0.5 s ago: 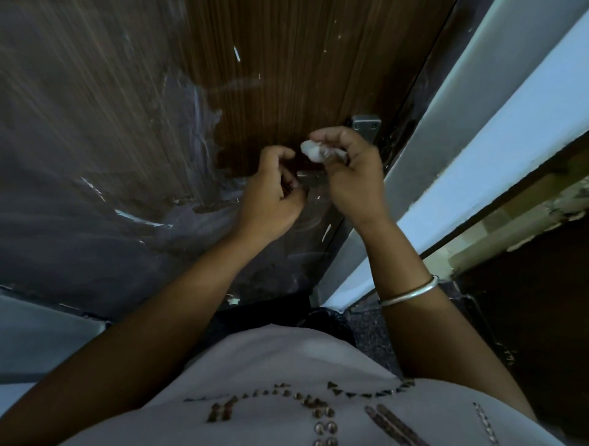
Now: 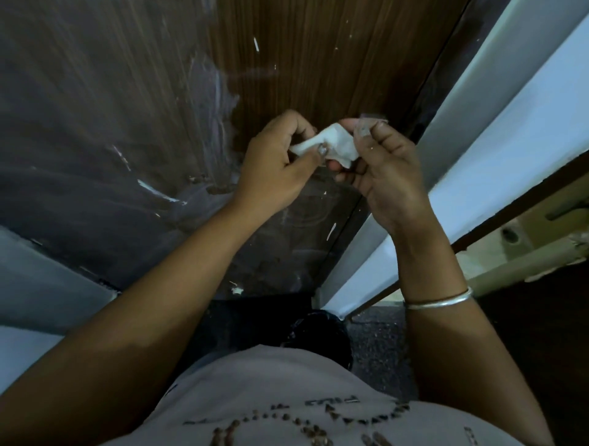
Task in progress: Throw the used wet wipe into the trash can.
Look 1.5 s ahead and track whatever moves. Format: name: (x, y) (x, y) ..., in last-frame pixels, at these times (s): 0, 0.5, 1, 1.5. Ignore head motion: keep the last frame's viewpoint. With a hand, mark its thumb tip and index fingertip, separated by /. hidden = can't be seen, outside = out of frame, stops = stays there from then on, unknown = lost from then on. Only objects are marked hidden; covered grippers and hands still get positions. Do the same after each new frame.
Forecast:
white wet wipe: (331, 144) (324, 186) (308, 305) (339, 341)
left hand: (320, 148)/(312, 145) (322, 206)/(322, 188) (306, 313)/(311, 289) (327, 343)/(325, 322)
right hand: (353, 136)/(341, 126) (330, 199)/(327, 175) (317, 309)/(309, 313) (356, 343)/(348, 337)

